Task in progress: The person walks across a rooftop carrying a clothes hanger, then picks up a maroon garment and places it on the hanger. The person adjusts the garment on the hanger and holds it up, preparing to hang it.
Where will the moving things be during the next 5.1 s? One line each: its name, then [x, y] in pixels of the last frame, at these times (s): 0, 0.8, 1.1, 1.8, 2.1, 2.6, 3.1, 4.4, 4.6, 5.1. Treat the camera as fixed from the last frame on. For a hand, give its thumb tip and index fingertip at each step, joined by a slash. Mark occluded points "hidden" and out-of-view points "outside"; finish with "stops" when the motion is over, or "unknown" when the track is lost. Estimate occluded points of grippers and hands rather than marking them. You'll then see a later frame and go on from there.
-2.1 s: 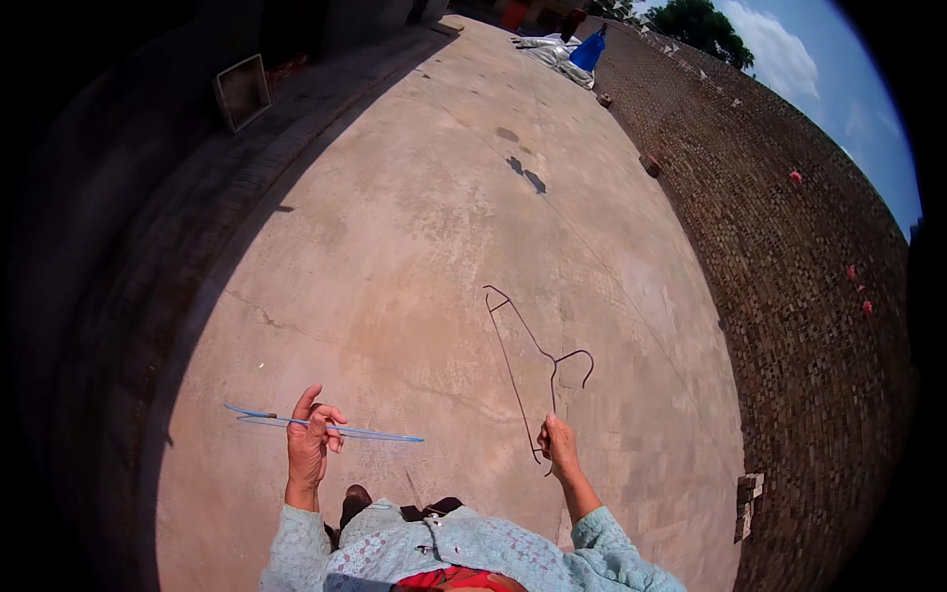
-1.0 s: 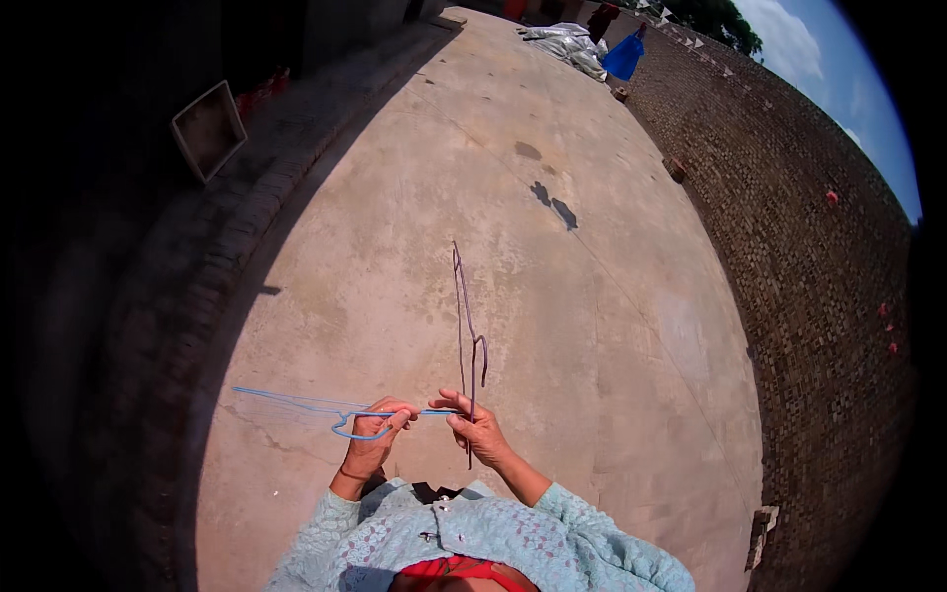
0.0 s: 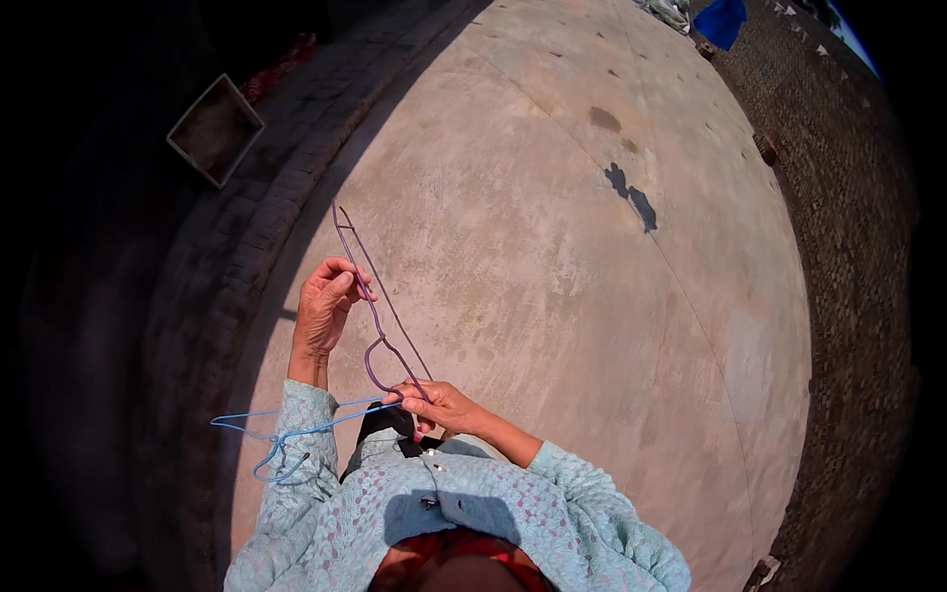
purple clothes hanger: [380, 323] [492, 87] [505, 35] [504, 7] outside outside outside outside stops
light blue wire hanger: [303, 429] [418, 181] [499, 70] [509, 25] [532, 17] [550, 8] outside [578, 3] outside outside
maroon garment: outside outside outside outside outside outside outside outside outside [663, 26]
left hand: [347, 278]/[355, 273] [505, 99]/[519, 125] [509, 42]/[515, 59] [522, 14]/[528, 24] [532, 3]/[537, 11] outside/[547, 2] outside outside stops
right hand: [405, 404]/[390, 405] [503, 179]/[498, 178] [557, 114]/[556, 103] [614, 108]/[611, 112] [617, 126]/[615, 132] [631, 90]/[633, 93] [655, 30]/[659, 32] [692, 3]/[694, 4] [684, 11]/[686, 14] [684, 35]/[679, 32]

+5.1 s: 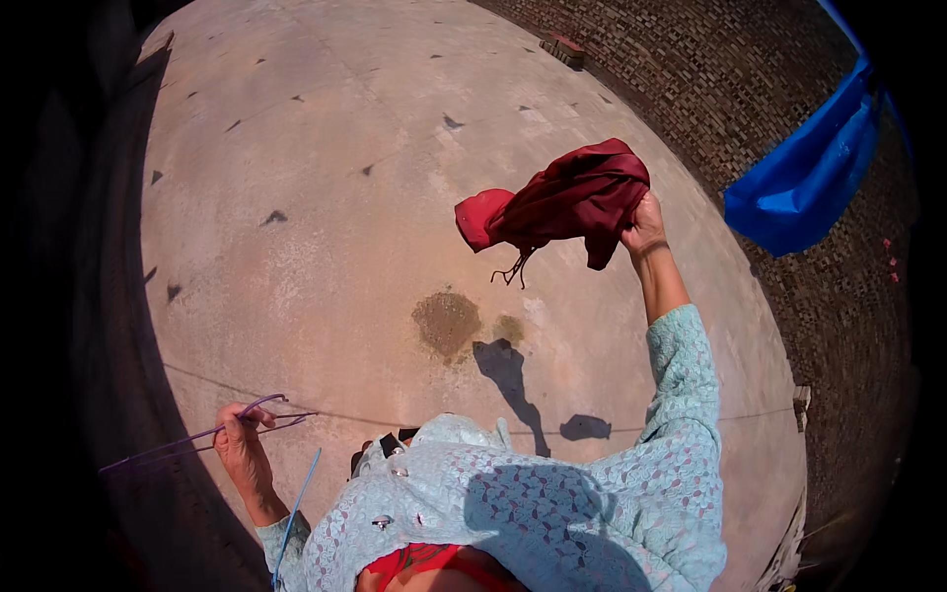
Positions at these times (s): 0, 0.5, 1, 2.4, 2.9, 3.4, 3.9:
purple clothes hanger: [212, 435] [214, 407] [245, 353] [294, 274] [291, 272] [304, 263] [176, 372]
light blue wire hanger: [293, 515] [301, 530] [325, 544] [353, 536] [337, 540] [349, 537] [292, 543]
maroon garment: [570, 200] [486, 262] [439, 260] [434, 288] [401, 305] [407, 349] [357, 352]
left hand: [228, 420]/[249, 411] [303, 401]/[293, 380] [352, 366]/[308, 309] [410, 303]/[384, 280] [338, 307]/[350, 312] [336, 279]/[363, 292] [156, 325]/[185, 313]
right hand: [623, 178]/[605, 168] [573, 179]/[544, 170] [512, 222]/[497, 157] [407, 208]/[397, 209] [455, 269]/[444, 252] [399, 312]/[383, 279] [501, 228]/[488, 231]

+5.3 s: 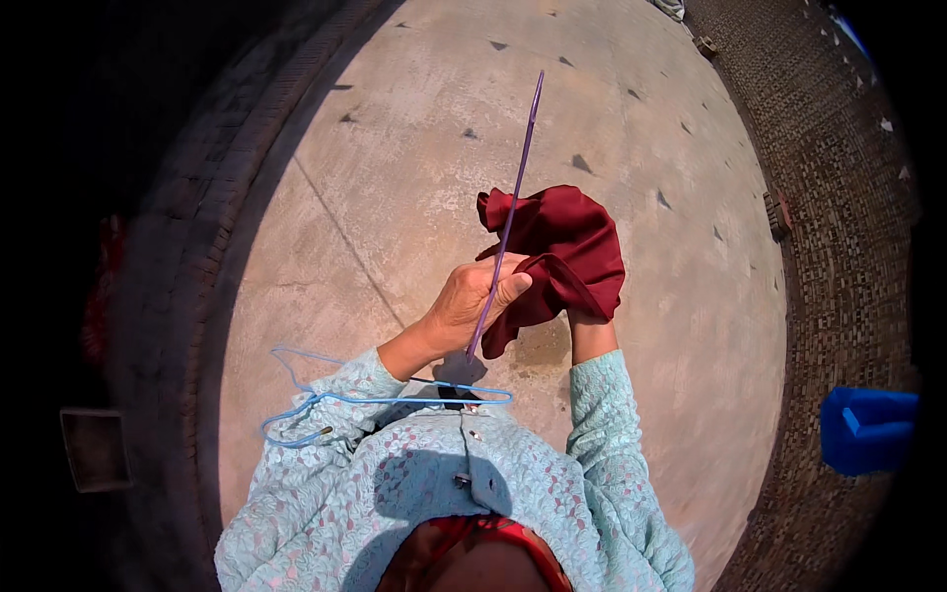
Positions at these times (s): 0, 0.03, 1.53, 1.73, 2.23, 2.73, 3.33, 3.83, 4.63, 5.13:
purple clothes hanger: [509, 218] [507, 216] [580, 262] [595, 274] [576, 279] [453, 314] [431, 261] [436, 267] [391, 247] [461, 251]
light blue wire hanger: [370, 395] [371, 393] [405, 410] [409, 405] [416, 405] [430, 339] [399, 331] [417, 357] [379, 359] [417, 327]
maroon garment: [559, 259] [565, 257] [545, 268] [553, 266] [569, 272] [588, 271] [512, 292] [539, 275] [622, 265] [606, 314]
left hand: [533, 280]/[527, 284] [530, 268]/[526, 269] [592, 350]/[592, 336] [585, 339]/[590, 322] [586, 368]/[596, 320] [568, 315]/[582, 289] [448, 227]/[461, 222] [477, 242]/[466, 231] [426, 249]/[432, 230] [517, 294]/[528, 259]
right hand: [555, 237]/[563, 210] [566, 236]/[575, 207] [583, 241]/[558, 220] [596, 233]/[564, 214] [598, 205]/[588, 192] [575, 242]/[569, 237] [587, 263]/[575, 247] [664, 212]/[665, 198] [743, 196]/[749, 178] [812, 273]/[822, 272]

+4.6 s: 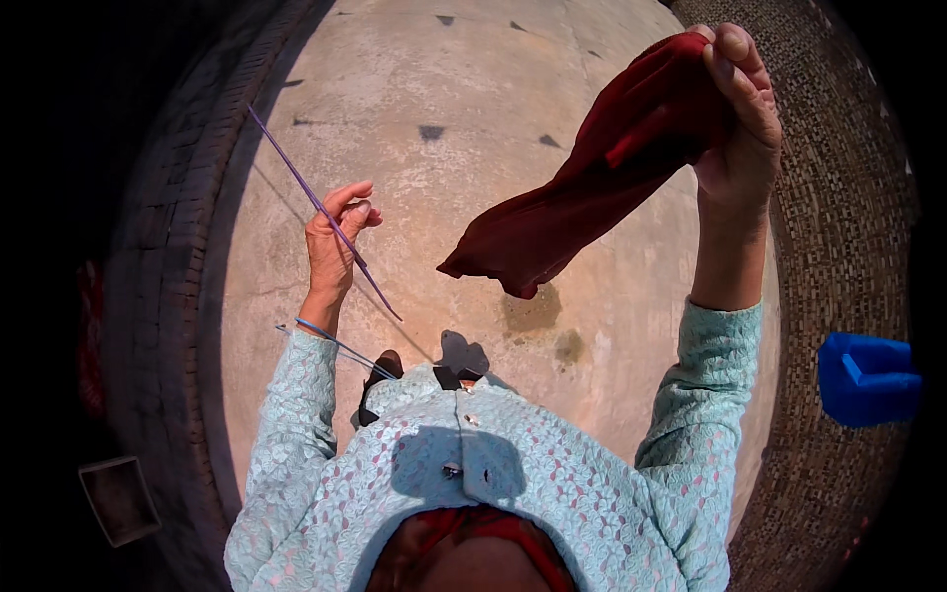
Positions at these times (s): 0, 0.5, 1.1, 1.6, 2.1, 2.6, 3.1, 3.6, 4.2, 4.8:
purple clothes hanger: [326, 215] [408, 205] [459, 224] [407, 176] [411, 193] [395, 184] [311, 221] [311, 227] [355, 230] [392, 237]
light blue wire hanger: [334, 345] [372, 301] [378, 313] [376, 302] [404, 313] [399, 321] [337, 333] [306, 319] [371, 343] [374, 347]
maroon garment: [599, 170] [591, 235] [592, 248] [540, 215] [481, 226] [442, 223] [447, 236] [467, 233] [475, 206] [437, 217]
left hand: [366, 208]/[370, 187] [480, 243]/[486, 201] [478, 244]/[482, 248] [434, 149]/[451, 146] [430, 141]/[452, 132] [411, 146]/[431, 131] [323, 175]/[329, 163] [315, 185]/[315, 184] [443, 235]/[460, 230] [454, 252]/[460, 242]
right hand: [734, 64]/[736, 42] [840, 146]/[850, 144] [807, 132]/[819, 131] [709, 154]/[711, 151] [600, 198]/[595, 197] [469, 244]/[455, 235] [559, 188]/[526, 187] [586, 169]/[533, 151] [526, 173]/[481, 155] [435, 216]/[424, 193]

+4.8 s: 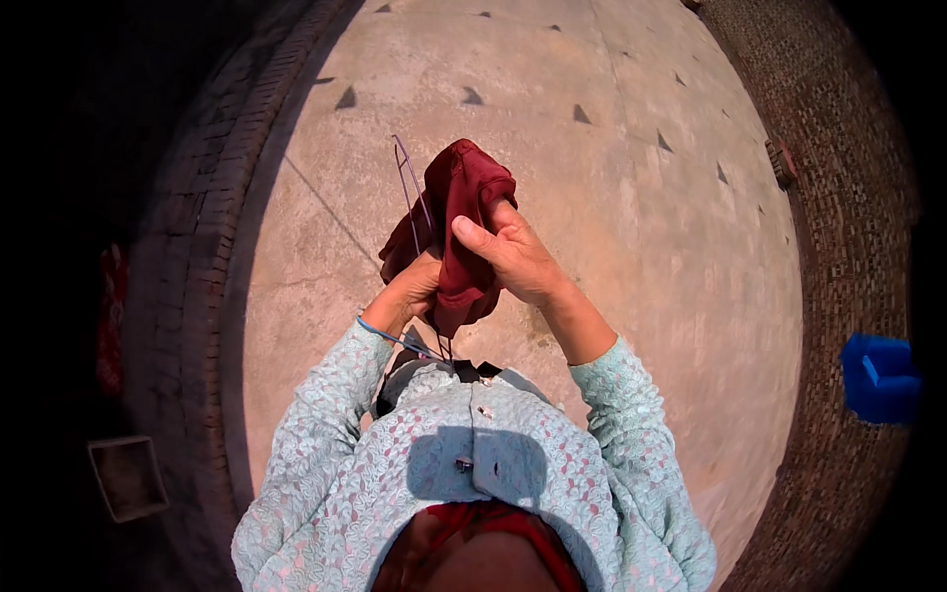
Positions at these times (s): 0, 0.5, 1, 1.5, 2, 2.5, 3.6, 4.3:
purple clothes hanger: [420, 237] [414, 233] [368, 245] [359, 222] [356, 227] [300, 215] [453, 213] [520, 165]
light blue wire hanger: [397, 339] [397, 339] [379, 339] [357, 327] [346, 335] [339, 312] [399, 306] [390, 300]
maroon garment: [462, 222] [466, 220] [496, 217] [501, 216] [512, 226] [513, 215] [540, 283] [543, 259]
left hand: [477, 255]/[485, 246] [449, 242]/[465, 226] [389, 210]/[410, 194] [403, 211]/[410, 200] [392, 227]/[398, 217] [370, 198]/[373, 182] [521, 265]/[537, 221] [537, 222]/[540, 225]
right hand: [457, 223]/[449, 200] [483, 189]/[465, 170] [572, 181]/[557, 169] [587, 177]/[576, 170] [622, 167]/[608, 159] [638, 181]/[627, 171] [631, 268]/[636, 256] [572, 285]/[574, 216]

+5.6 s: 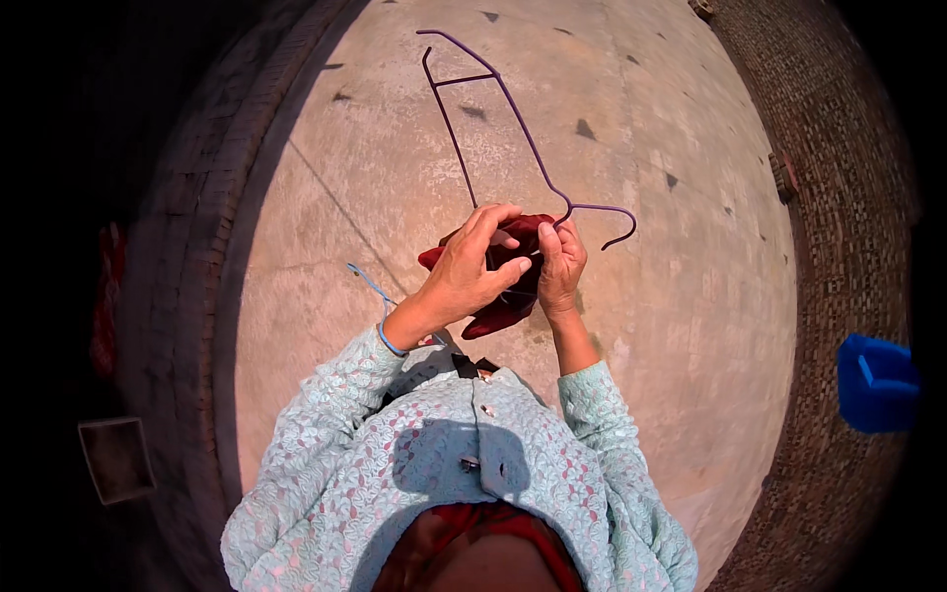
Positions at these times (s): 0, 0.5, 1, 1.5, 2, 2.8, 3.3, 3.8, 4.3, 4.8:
purple clothes hanger: [511, 178] [572, 181] [540, 205] [530, 210] [526, 238] [521, 273] [488, 282] [493, 297] [522, 272] [538, 273]
light blue wire hanger: [388, 314] [390, 319] [418, 312] [417, 317] [433, 320] [329, 243] [333, 236] [390, 290] [410, 289] [416, 294]
maroon garment: [511, 274] [524, 275] [511, 305] [500, 310] [476, 269] [408, 213] [412, 199] [427, 251] [433, 229] [462, 221]
left hand: [526, 261]/[520, 215] [492, 245]/[484, 257] [520, 294]/[497, 303] [493, 298]/[482, 299] [450, 194]/[452, 188] [417, 151]/[413, 151] [414, 143]/[405, 140] [489, 233]/[488, 224] [533, 262]/[534, 253] [534, 262]/[532, 256]
right hand: [543, 226]/[535, 237] [605, 232]/[607, 263] [583, 261]/[592, 287] [570, 275]/[579, 298] [563, 292]/[553, 302] [571, 331]/[563, 350] [524, 314]/[529, 337] [505, 309]/[509, 332] [554, 297]/[550, 319] [557, 298]/[551, 315]

